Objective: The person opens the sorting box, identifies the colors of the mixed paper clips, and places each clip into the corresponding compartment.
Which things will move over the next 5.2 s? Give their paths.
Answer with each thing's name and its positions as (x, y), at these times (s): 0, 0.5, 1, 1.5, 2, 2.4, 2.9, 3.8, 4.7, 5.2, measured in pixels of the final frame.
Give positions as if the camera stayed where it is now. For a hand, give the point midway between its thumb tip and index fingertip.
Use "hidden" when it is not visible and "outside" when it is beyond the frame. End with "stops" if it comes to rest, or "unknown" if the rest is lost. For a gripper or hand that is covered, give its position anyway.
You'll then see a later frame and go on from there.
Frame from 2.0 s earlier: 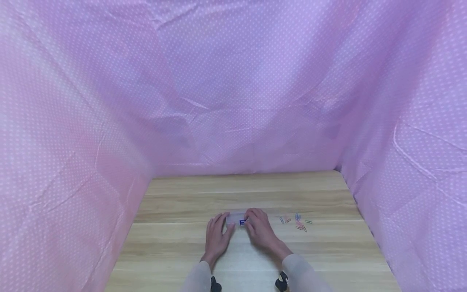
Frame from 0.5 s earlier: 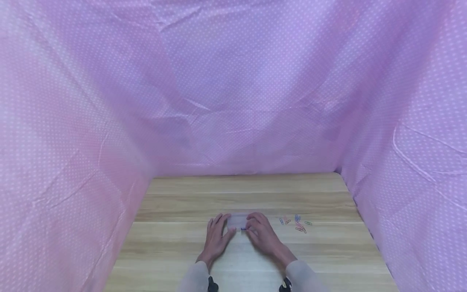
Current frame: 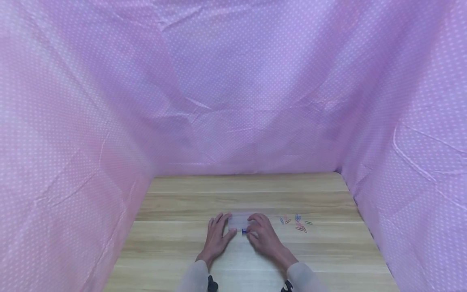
right hand: (245, 236) (253, 225) (254, 226) (255, 223) (257, 216) (259, 211) (259, 207) (257, 217) (256, 221) (255, 222)

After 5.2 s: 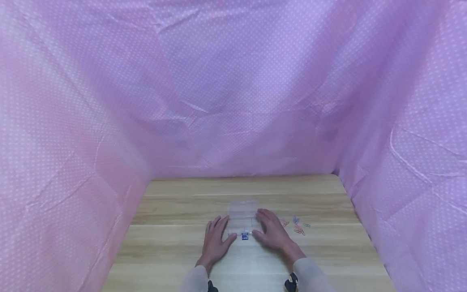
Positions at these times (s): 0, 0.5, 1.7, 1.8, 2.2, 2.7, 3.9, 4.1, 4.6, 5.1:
right hand: (253, 224) (253, 224) (271, 224) (275, 224) (290, 223) (302, 223) (306, 227) stops

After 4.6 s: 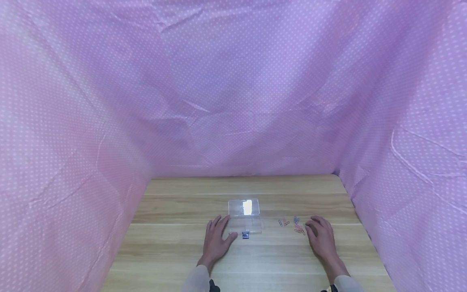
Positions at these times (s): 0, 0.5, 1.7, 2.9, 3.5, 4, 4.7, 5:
green paper clip: hidden hidden (307, 225) (280, 220) (265, 218) (259, 216) stops
right hand: (306, 228) (306, 229) (308, 229) (282, 223) (266, 222) (258, 220) (255, 219) (254, 220)

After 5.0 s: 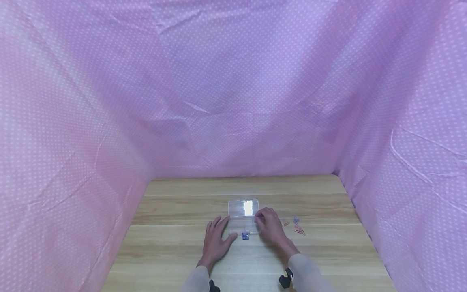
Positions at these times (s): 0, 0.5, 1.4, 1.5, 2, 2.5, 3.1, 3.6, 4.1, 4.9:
right hand: (254, 221) (253, 220) (260, 221) (263, 222) (279, 222) (292, 222) (296, 219) stops

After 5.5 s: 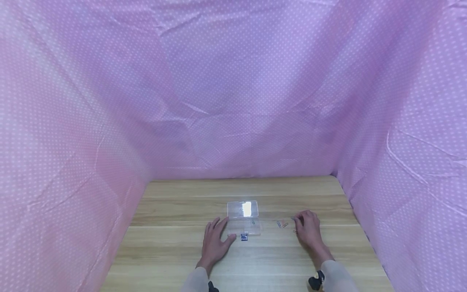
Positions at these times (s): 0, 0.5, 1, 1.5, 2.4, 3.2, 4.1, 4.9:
blue paper clip: (294, 217) (293, 215) (289, 214) (281, 214) (267, 214) (253, 217) (249, 219) (248, 219)
right hand: (295, 221) (295, 219) (290, 218) (282, 218) (266, 217) (252, 221) (247, 223) (244, 223)

